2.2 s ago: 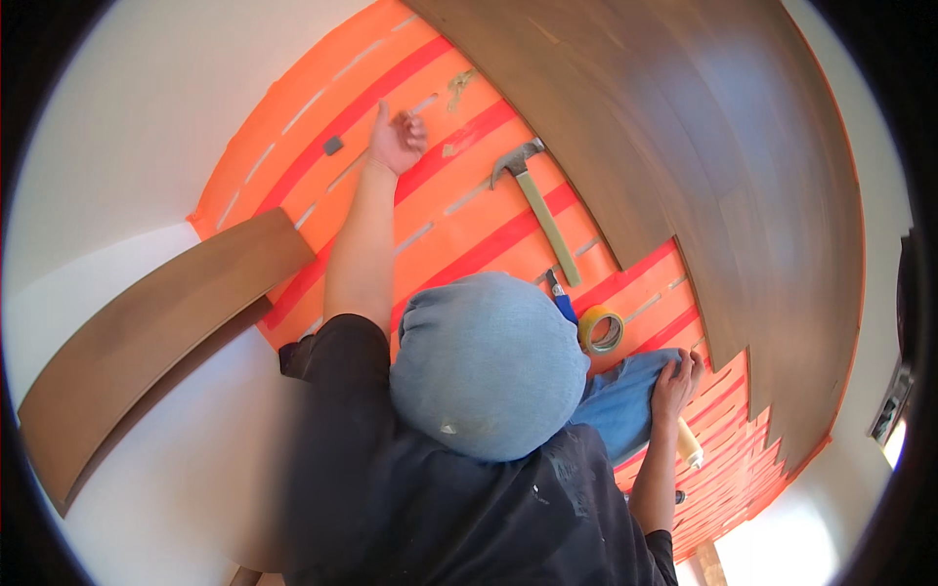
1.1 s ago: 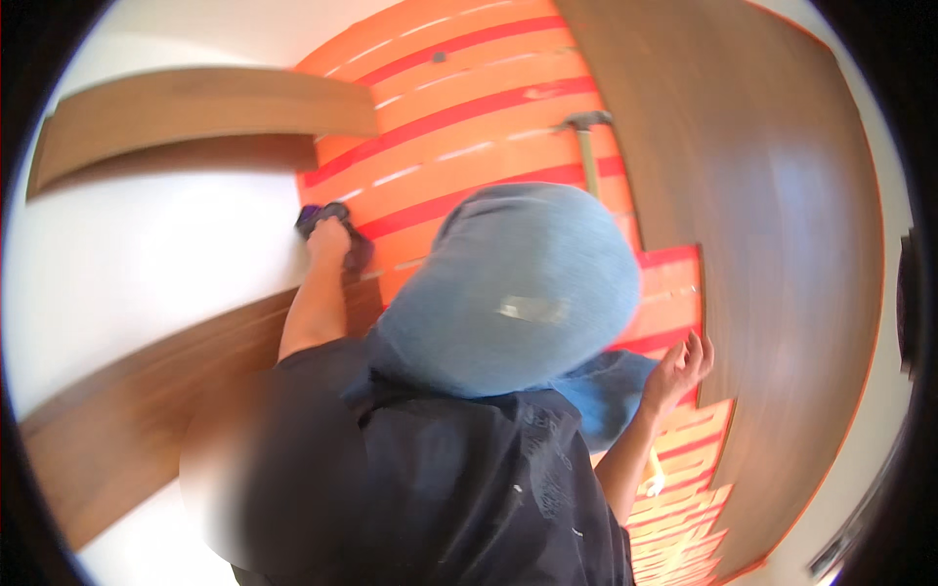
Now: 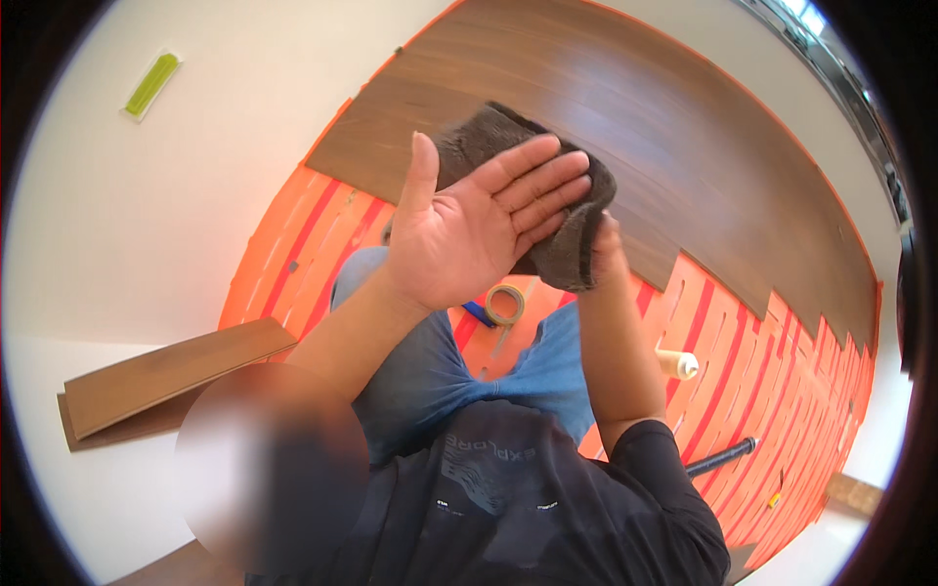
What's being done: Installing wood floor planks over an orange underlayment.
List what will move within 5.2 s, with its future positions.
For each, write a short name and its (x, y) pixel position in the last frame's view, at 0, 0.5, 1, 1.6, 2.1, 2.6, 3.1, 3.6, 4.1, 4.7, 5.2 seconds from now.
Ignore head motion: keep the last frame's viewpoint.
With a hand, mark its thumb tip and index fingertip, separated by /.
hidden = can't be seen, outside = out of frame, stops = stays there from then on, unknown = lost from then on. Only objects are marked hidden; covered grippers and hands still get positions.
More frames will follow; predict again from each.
grey and purple cloth: (542, 183) (536, 155) (554, 195) (561, 188) (527, 229) (524, 234) (591, 230) (571, 262) (602, 245) (662, 244) (591, 237)
left hand: (401, 124)/(546, 126) (564, 262)/(582, 138) (536, 300)/(542, 237) (524, 350)/(547, 312) (522, 352)/(511, 321) (519, 395)/(514, 361) (521, 381)/(555, 356) (528, 371)/(553, 335) (527, 342)/(557, 283) (524, 266)/(566, 251) (534, 273)/(553, 258)
right hand: (585, 199)/(527, 164) (581, 140)/(559, 139) (515, 215)/(533, 180) (514, 242)/(536, 187) (509, 220)/(524, 212) (495, 276)/(505, 250) (628, 184)/(586, 202) (534, 323)/(544, 263) (587, 298)/(589, 254) (651, 280)/(675, 219) (581, 240)/(588, 226)

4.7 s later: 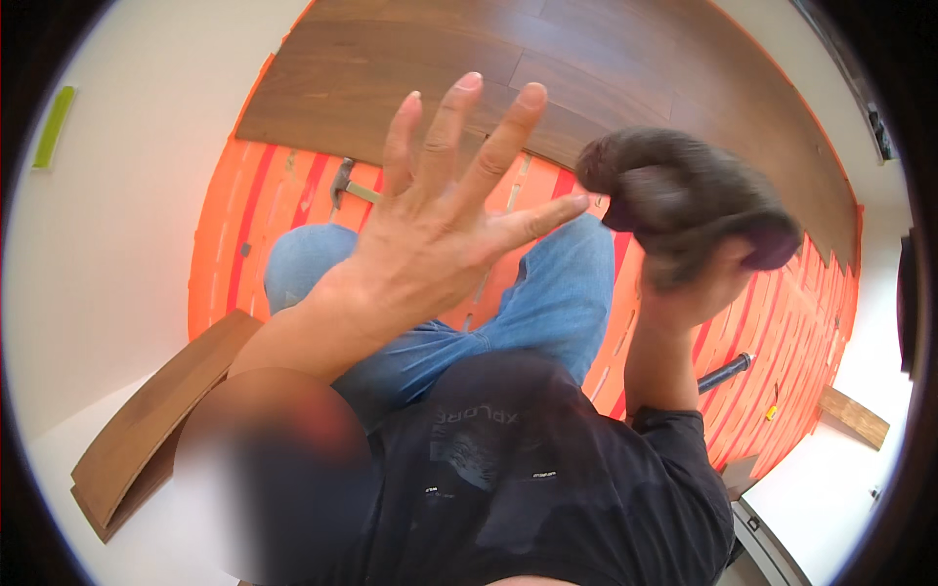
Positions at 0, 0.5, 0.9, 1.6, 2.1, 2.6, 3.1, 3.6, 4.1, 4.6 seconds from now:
grey and purple cloth: (686, 198) (599, 203) (587, 214) (603, 209) (584, 268) (548, 185) (150, 197) (300, 365) (297, 385) (225, 364)
left hand: (510, 229)/(563, 207) (520, 231)/(541, 209) (544, 293)/(573, 263) (562, 315)/(598, 297) (546, 341)/(560, 337) (517, 251)/(525, 174) (89, 200)/(112, 151) (298, 345)/(271, 331) (318, 369)/(303, 360) (277, 323)/(276, 320)
right hand: (678, 246)/(697, 165) (578, 188)/(582, 167) (536, 264)/(538, 210) (547, 233)/(545, 192) (551, 304)/(548, 249) (548, 220)/(569, 171) (535, 264)/(548, 222) (575, 280)/(594, 253) (577, 270)/(593, 239) (537, 228)/(542, 197)

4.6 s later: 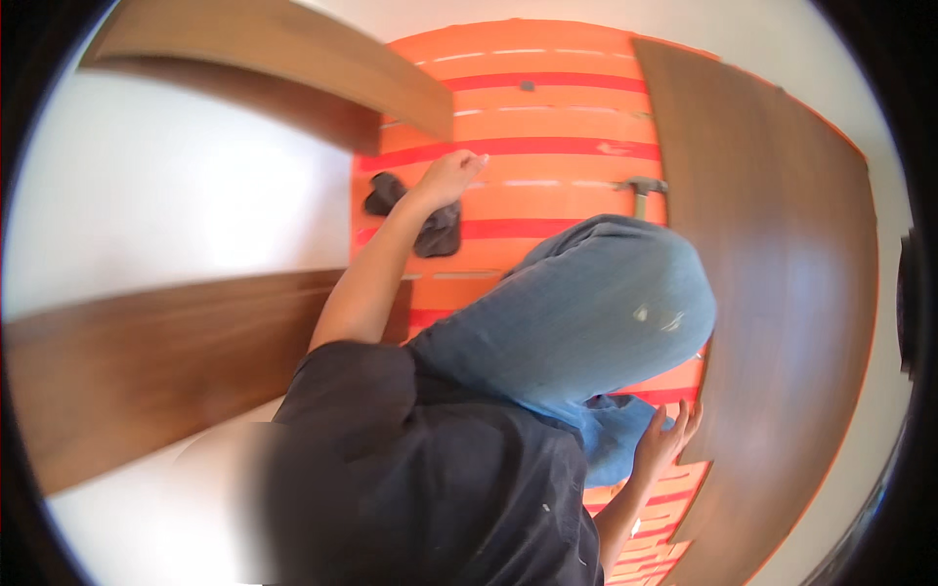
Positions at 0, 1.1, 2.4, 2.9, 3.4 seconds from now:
left hand: (491, 168)/(487, 162) (673, 284)/(669, 266) (540, 65)/(493, 58) (562, 69)/(506, 62) (564, 69)/(507, 61)
right hand: (668, 408)/(689, 402) (620, 141)/(642, 145) unknown

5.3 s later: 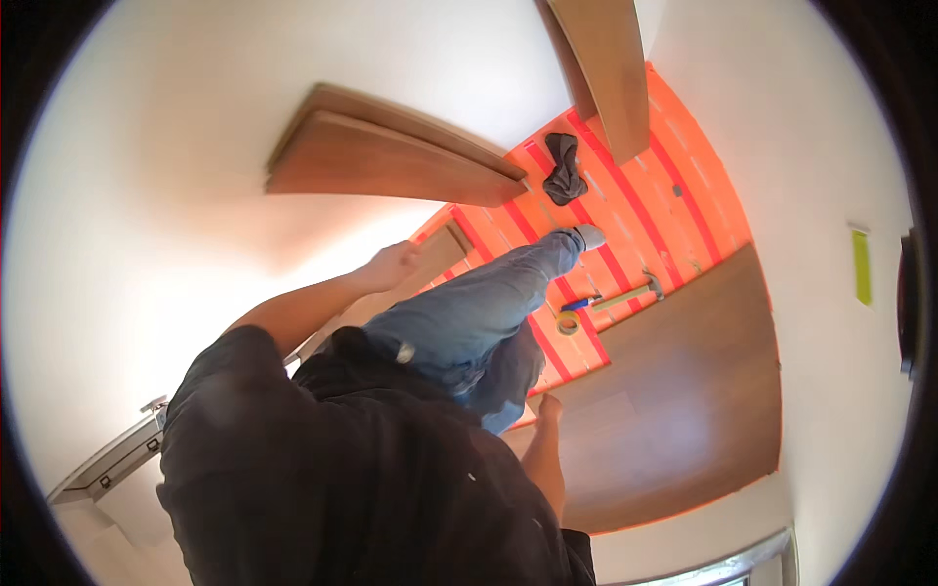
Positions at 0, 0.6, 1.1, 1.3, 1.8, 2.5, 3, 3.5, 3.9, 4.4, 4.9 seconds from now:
stack of long wood floor planks: (388, 154) (404, 142) (415, 158) (417, 154) (421, 161) (413, 162) (419, 126) (553, 353) (424, 491) (353, 550) (340, 493)
left hand: (414, 264)/(418, 252) (332, 182)/(324, 173) (345, 183)/(346, 178) (344, 179)/(344, 171) (354, 189)/(351, 175) (360, 193)/(360, 187) (376, 176)/(375, 153) outside outside outside/(354, 573) (333, 524)/(336, 505)
right hand: (542, 394)/(545, 395) (592, 415)/(601, 409) (566, 428)/(574, 426) (560, 423)/(568, 420) (547, 426)/(555, 423) (551, 424)/(560, 421) (498, 451)/(508, 448) (394, 485)/(412, 485) (393, 539)/(428, 543) (298, 564)/(311, 558) (272, 518)/(281, 509)

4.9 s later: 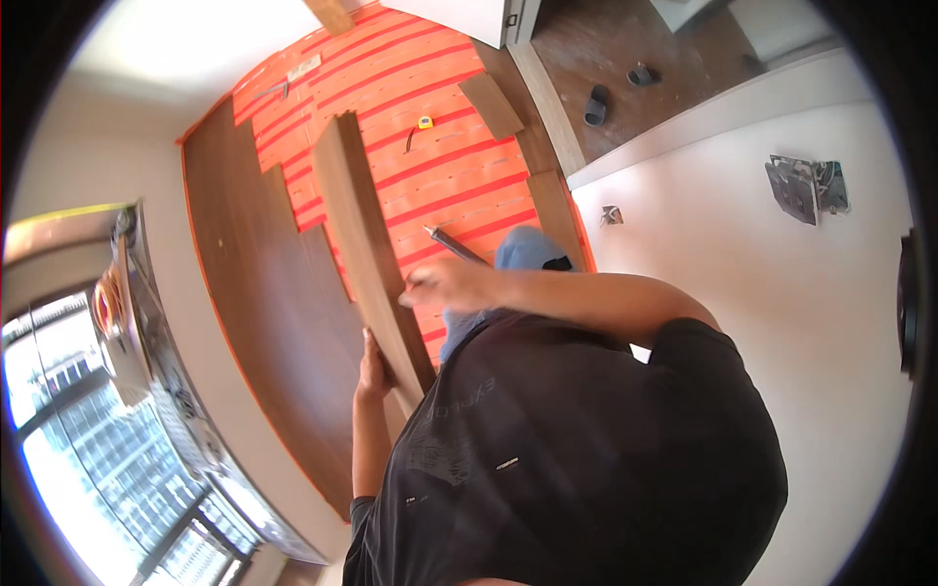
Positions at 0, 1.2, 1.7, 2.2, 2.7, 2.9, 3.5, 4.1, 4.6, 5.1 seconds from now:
stack of long wood floor planks: (374, 264) outside outside outside outside outside outside (758, 21) (757, 2) outside
left hand: (366, 329)/(399, 324) outside/(457, 11) outside outside outside outside outside (755, 5)/(743, 14) outside/(756, 9) outside
right hand: (412, 297)/(421, 291) (622, 127)/(632, 138) (629, 143)/(631, 157) (629, 140)/(627, 153) (695, 115)/(693, 125) (729, 106)/(727, 114) (756, 107)/(754, 114) (814, 101)/(812, 103) (807, 89)/(807, 93) (787, 33)/(789, 38)

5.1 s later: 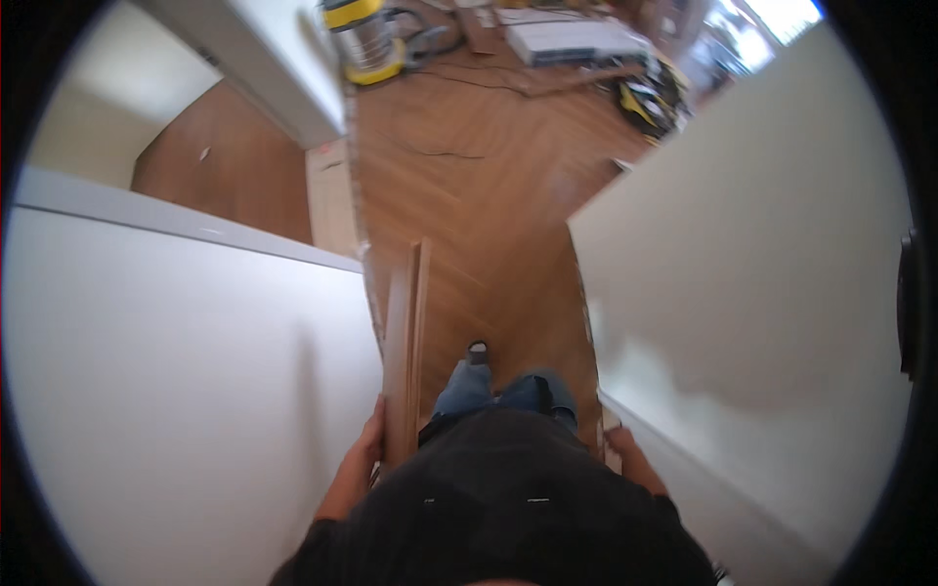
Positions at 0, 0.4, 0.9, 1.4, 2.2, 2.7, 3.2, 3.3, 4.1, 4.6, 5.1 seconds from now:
stack of long wood floor planks: (406, 359) (458, 186) (453, 36) outside outside outside (517, 30) (516, 32) (525, 19) (525, 13) outside
left hand: (381, 389)/(402, 403) (432, 201)/(441, 234) (436, 35)/(445, 63) outside outside outside (519, 25)/(521, 35) (520, 28)/(522, 38) (531, 20)/(518, 21) (524, 11)/(518, 15) outside
right hand: (602, 434)/(605, 440) (613, 255)/(616, 262) (552, 63)/(551, 70) (562, 4)/(562, 10) outside outside outside outside outside outside outside

